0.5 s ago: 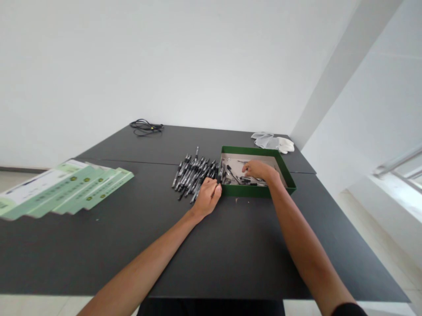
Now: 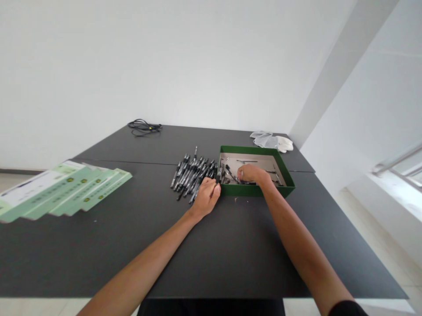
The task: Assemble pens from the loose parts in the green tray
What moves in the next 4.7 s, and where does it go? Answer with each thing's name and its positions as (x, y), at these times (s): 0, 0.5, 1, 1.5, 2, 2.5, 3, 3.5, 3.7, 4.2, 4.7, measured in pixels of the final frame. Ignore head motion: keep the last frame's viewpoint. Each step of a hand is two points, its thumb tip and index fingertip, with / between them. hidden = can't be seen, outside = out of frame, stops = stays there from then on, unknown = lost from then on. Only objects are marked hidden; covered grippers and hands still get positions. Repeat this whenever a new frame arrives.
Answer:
small silver pen tip: hidden hidden hidden hidden hidden hidden hidden hidden hidden (233, 160) (223, 168)
right hand: (243, 179)/(240, 179) (244, 166)/(244, 171) (254, 168)/(250, 166) (260, 175)/(256, 174) (260, 183)/(257, 180) (254, 183)/(252, 177) (248, 182)/(244, 179) (246, 183)/(245, 174) (245, 180)/(245, 173) (236, 163)/(233, 163) (228, 169)/(225, 172)

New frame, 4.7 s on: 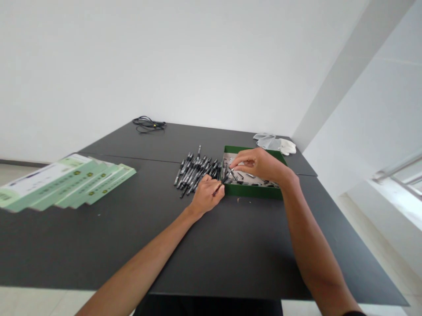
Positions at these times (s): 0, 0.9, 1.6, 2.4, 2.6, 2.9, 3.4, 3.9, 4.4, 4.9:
clear pen barrel with black grip: (218, 187) (220, 187) (217, 187) (215, 187) (214, 187) (214, 185) (214, 187) (216, 189) (211, 192) (210, 192)
small silver pen tip: (229, 168) (229, 175) (225, 172) (224, 171) (221, 169) (223, 174) stops
left hand: (224, 187)/(216, 196) (225, 189)/(218, 198) (221, 191)/(215, 203) (219, 188)/(209, 199) (219, 188)/(209, 200) (217, 186)/(207, 198) (218, 188)/(207, 199) (221, 190)/(209, 201) (218, 186)/(206, 197) (217, 187)/(205, 197)
right hand: (234, 169)/(231, 171) (231, 175)/(232, 178) (226, 172)/(239, 179) (224, 172)/(234, 178) (220, 169)/(237, 179) (224, 174)/(225, 173) (227, 178)/(228, 178) (224, 173)/(242, 178) (228, 177)/(228, 179) (224, 175)/(236, 185)

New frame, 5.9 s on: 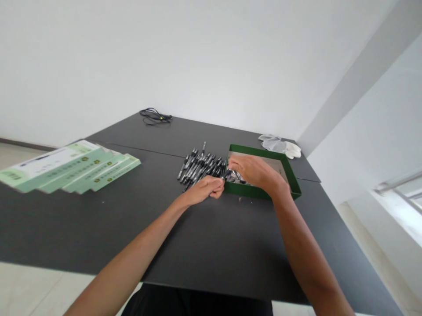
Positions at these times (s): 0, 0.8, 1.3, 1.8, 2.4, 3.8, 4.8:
clear pen barrel with black grip: (219, 183) (239, 187) (238, 196) (240, 208) (239, 236) (237, 228) (237, 235)
small silver pen tip: hidden (252, 187) (252, 198) (256, 208) hidden (257, 228) (260, 238)
left hand: (224, 180)/(214, 193) (236, 194)/(243, 184) (238, 203)/(246, 198) (244, 211)/(239, 220) (246, 233)/(226, 237) (243, 226)/(223, 228) (245, 233)/(224, 233)
right hand: (229, 165)/(233, 170) (251, 192)/(256, 198) (253, 200)/(254, 207) (257, 209)/(264, 222) (259, 228)/(273, 247) (259, 234)/(258, 228) (259, 243)/(266, 248)

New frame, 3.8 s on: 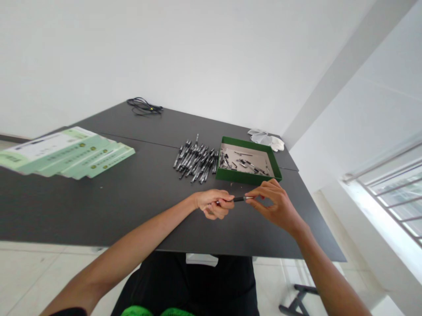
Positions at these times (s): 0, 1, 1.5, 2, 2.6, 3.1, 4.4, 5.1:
clear pen barrel with black grip: (230, 200) (230, 205) (232, 208) (232, 188) (218, 165) (217, 165) (221, 172) (221, 172)
small silver pen tip: (246, 198) (248, 206) (247, 209) (246, 187) (225, 157) (222, 158) hidden hidden
clear and black pen cap: hidden hidden hidden hidden hidden hidden (239, 157) (230, 165)
left hand: (235, 198)/(219, 202) (237, 203)/(219, 206) (236, 207)/(230, 221) (236, 190)/(240, 188) (220, 167)/(223, 172) (216, 167)/(220, 173) (226, 173)/(229, 172) (226, 175)/(228, 178)
right hand: (247, 202)/(247, 199) (247, 209)/(252, 213) (246, 211)/(257, 220) (246, 189)/(251, 195) (226, 161)/(224, 160) unknown

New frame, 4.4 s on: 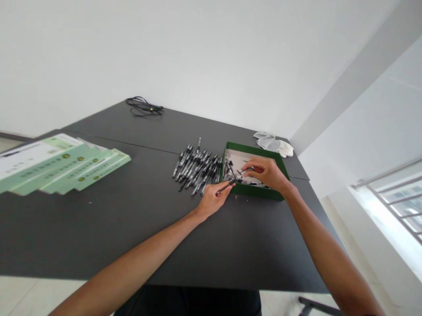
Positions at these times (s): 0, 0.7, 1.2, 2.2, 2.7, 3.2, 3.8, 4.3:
clear and black pen cap: (247, 171) (236, 179) hidden hidden hidden hidden hidden hidden
clear pen barrel with black grip: hidden hidden hidden hidden (223, 180) (233, 193) stops
thin black ink refill: (250, 162) (250, 162) (250, 162) (256, 165) (261, 168) (276, 169) (277, 172) (270, 172)
left hand: (232, 188)/(234, 186) (231, 190)/(234, 192) (199, 168)/(201, 167) (210, 172)/(217, 164) (229, 185)/(231, 170) (237, 196)/(240, 195) (236, 197)/(239, 198) (236, 197)/(237, 201)
right hand: (243, 175)/(242, 172) (237, 181)/(234, 182) (258, 166)/(257, 163) (256, 177)/(255, 175) (251, 172)/(250, 175) (280, 165)/(268, 168) (273, 168)/(263, 172) (267, 166)/(258, 173)

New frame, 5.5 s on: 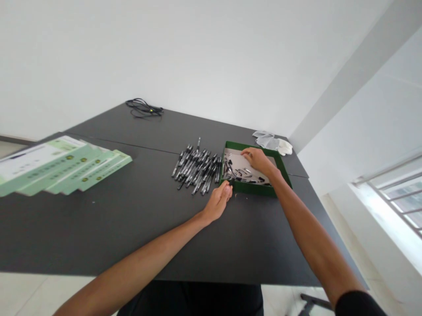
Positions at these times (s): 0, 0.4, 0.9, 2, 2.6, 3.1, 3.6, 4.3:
clear pen barrel with black grip: (228, 187) (227, 186) (227, 187) (233, 192) (235, 196) stops
small silver pen tip: hidden hidden hidden (252, 178) (249, 190) stops
left hand: (230, 187)/(229, 196) (230, 188)/(228, 198) (230, 188)/(229, 199) (235, 193)/(231, 202) (237, 198)/(232, 205) stops
right hand: (244, 156)/(240, 155) (230, 158)/(230, 156) (231, 161)/(232, 157) (252, 183)/(251, 181) (249, 187)/(256, 198) (248, 191)/(254, 199) stops

